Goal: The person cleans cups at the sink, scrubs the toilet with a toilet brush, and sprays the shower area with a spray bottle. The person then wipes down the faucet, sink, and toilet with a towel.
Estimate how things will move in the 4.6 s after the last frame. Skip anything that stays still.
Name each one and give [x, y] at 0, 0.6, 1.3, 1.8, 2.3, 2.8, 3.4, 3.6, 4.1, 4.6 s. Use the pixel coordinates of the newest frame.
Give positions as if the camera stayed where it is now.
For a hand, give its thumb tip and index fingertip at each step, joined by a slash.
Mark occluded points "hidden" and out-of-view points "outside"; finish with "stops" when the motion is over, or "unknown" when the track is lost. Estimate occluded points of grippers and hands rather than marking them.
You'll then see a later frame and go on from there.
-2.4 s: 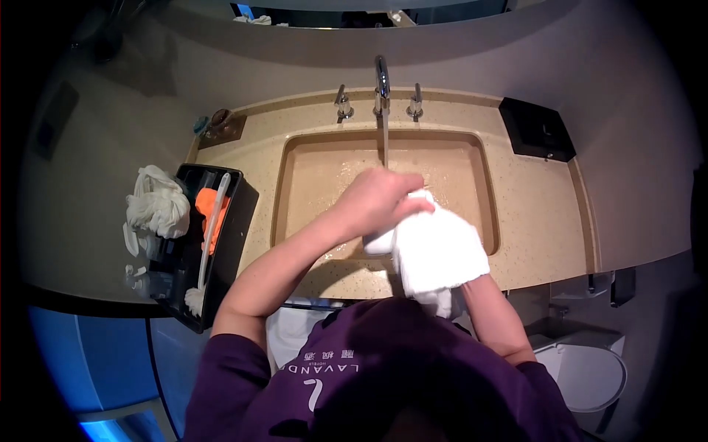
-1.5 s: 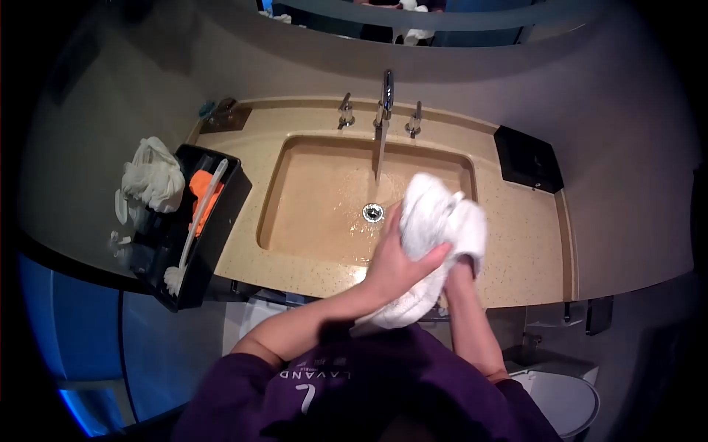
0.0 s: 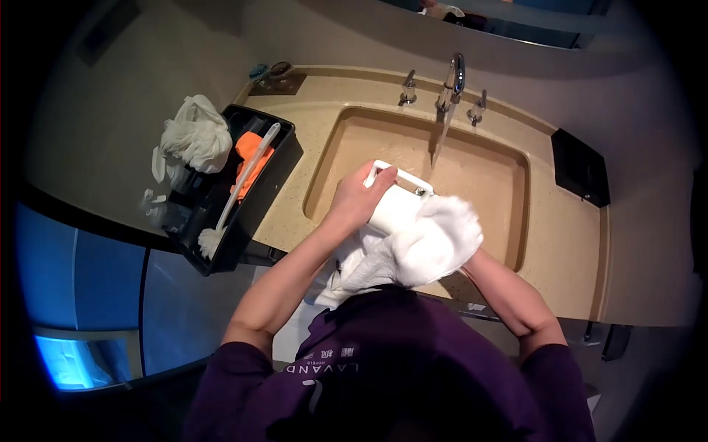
white square cup with handle: [396, 206] [390, 217] [347, 206] [379, 231] [317, 90] [299, 100] [292, 94] stops
white terry towel: [415, 249] [410, 247] [469, 230] [406, 210] [363, 229] [343, 234] [379, 248] [464, 280] [455, 306] [453, 342]
left hand: [396, 173]/[391, 181] [399, 180]/[399, 199] [308, 169]/[344, 176] [323, 178]/[370, 188] [307, 71]/[310, 79] [311, 88]/[301, 82] [422, 78]/[428, 90] [415, 90]/[418, 97] [429, 315]/[429, 307] [356, 299]/[400, 288]
right hand: [428, 233]/[424, 213] [401, 241]/[397, 227] [465, 215]/[464, 193] [404, 209]/[387, 204] [357, 249]/[352, 234] [345, 262]/[342, 246] [389, 275]/[390, 258] [491, 293]/[494, 282] [487, 337]/[484, 318] [533, 397]/[541, 378]

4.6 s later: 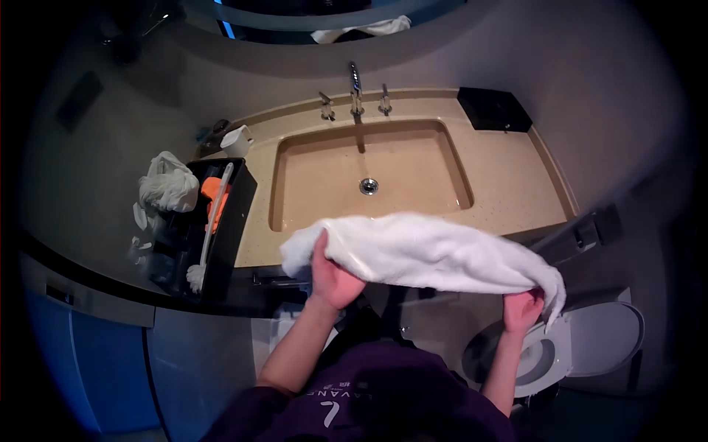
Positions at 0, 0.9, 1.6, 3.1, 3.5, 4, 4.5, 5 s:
white terry towel: [426, 254] [239, 226] [211, 246] [222, 253] [225, 245] [257, 229] stops
crumpled off-white cloth: [168, 185] [168, 185] [163, 174] [208, 168] stops
spray bottle with blue label: hidden hidden [154, 201] [150, 176] [233, 99] [371, 114] [351, 151] [342, 156]
left hand: [322, 233]/[356, 221] [248, 248]/[251, 229] [222, 264]/[227, 253] [243, 267]/[235, 248] [245, 260]/[235, 241] [275, 252]/[271, 237] [282, 249]/[274, 234] [274, 250]/[268, 234]
right hand: [546, 286]/[540, 266] [284, 189]/[276, 176] [163, 156]/[153, 148] [152, 152]/[151, 146] [261, 40]/[247, 45] [409, 57]/[386, 56] [344, 120]/[350, 123] [342, 119]/[349, 122]

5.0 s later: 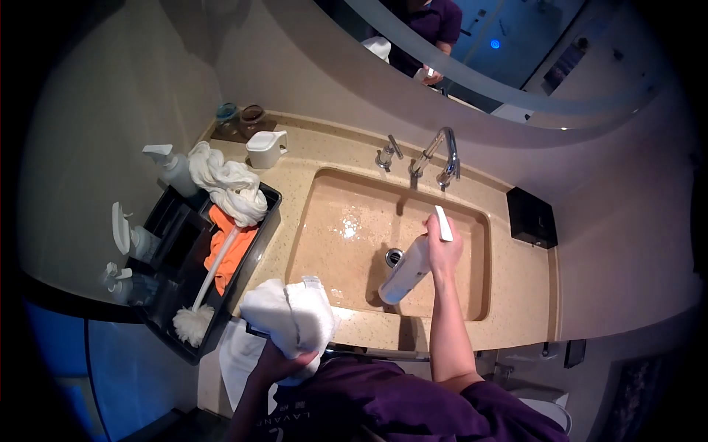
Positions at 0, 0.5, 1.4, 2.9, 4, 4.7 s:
white terry towel: [290, 318] [293, 308] [438, 434] hidden outside hidden
spray bottle with blue label: [415, 262] [417, 264] outside outside hidden hidden
left hand: [316, 355]/[302, 323] [307, 346]/[304, 313] outside/[432, 440] unknown
right hand: [431, 218]/[433, 219] [436, 222]/[439, 226] outside outside unknown

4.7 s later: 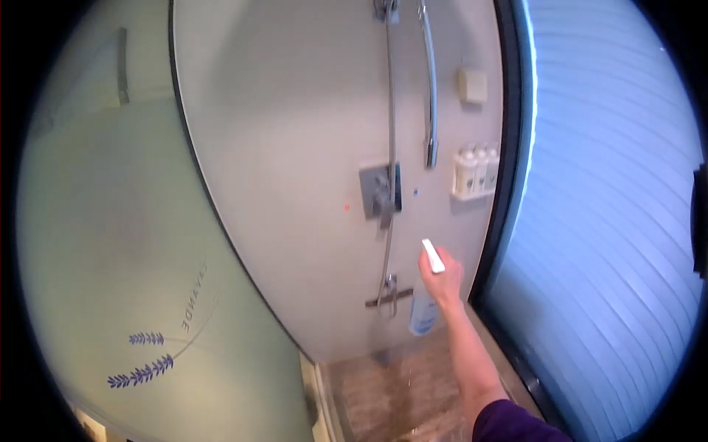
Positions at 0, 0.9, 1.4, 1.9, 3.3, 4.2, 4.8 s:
spray bottle with blue label: [427, 293] [475, 198] [468, 261] outside hidden hidden hidden
left hand: [338, 403]/[330, 391] [335, 368]/[326, 353] outside outside unknown
right hand: [424, 251]/[429, 251] [473, 142]/[477, 146] [461, 227]/[467, 226] outside unknown

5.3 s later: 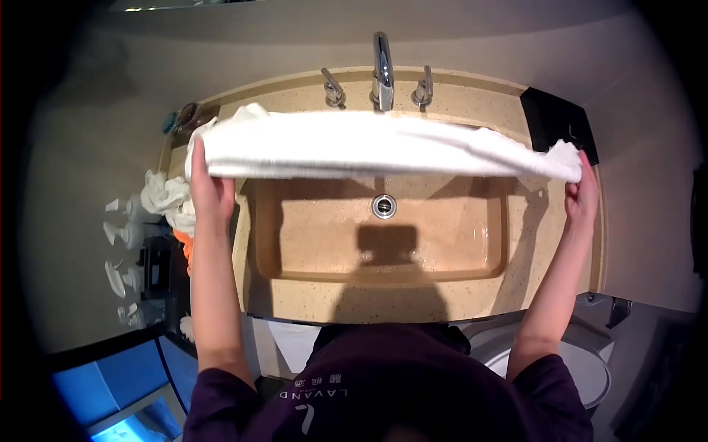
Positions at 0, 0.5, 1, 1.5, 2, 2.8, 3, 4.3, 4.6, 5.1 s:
white terry towel: [382, 146] [366, 187] [358, 177] [312, 203] [373, 243] [353, 185] [362, 185] [317, 108] [328, 106] [321, 121]
left hand: [199, 141]/[217, 132] [344, 189]/[346, 169] [300, 170]/[303, 153] [294, 244]/[289, 226] [326, 267]/[342, 255] [245, 211]/[267, 199] [270, 185]/[300, 163] [311, 106]/[312, 99] [330, 108]/[334, 93] [316, 123]/[319, 116]
right hand: [576, 161]/[572, 151] [430, 204]/[435, 181] [373, 174]/[381, 159] [309, 194]/[304, 180] [465, 254]/[463, 242] [474, 223]/[458, 217] [470, 192]/[454, 180] [355, 95]/[359, 87] [343, 98]/[343, 94] [355, 104]/[350, 95]

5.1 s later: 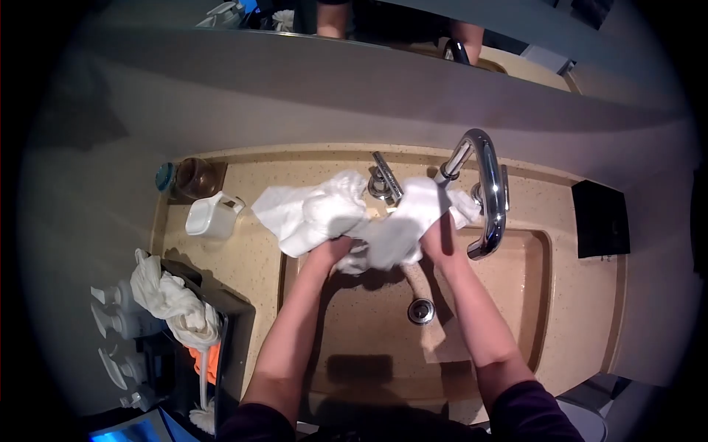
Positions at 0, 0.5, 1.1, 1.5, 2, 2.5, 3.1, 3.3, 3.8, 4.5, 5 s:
white terry towel: [365, 221] [402, 232] [413, 204] [439, 246] [474, 223] [477, 235] [452, 190] [459, 227] [444, 235] [458, 195] [452, 190]
left hand: [359, 225]/[360, 210] [396, 226]/[387, 212] [437, 204]/[433, 200] [457, 229]/[444, 221] [468, 232]/[472, 216] [458, 229]/[459, 223] [454, 197]/[453, 194] [465, 172]/[460, 167] [494, 218]/[501, 200] [458, 157]/[447, 157] [426, 196]/[422, 179]
right hand: [411, 205]/[405, 191] [419, 213]/[424, 185] [454, 197]/[457, 185] [456, 257]/[467, 235] [477, 218]/[483, 206] [506, 217]/[510, 201] [490, 198]/[496, 191] [481, 266]/[484, 258] [496, 264]/[491, 256] [470, 182]/[470, 163] [454, 205]/[453, 192]

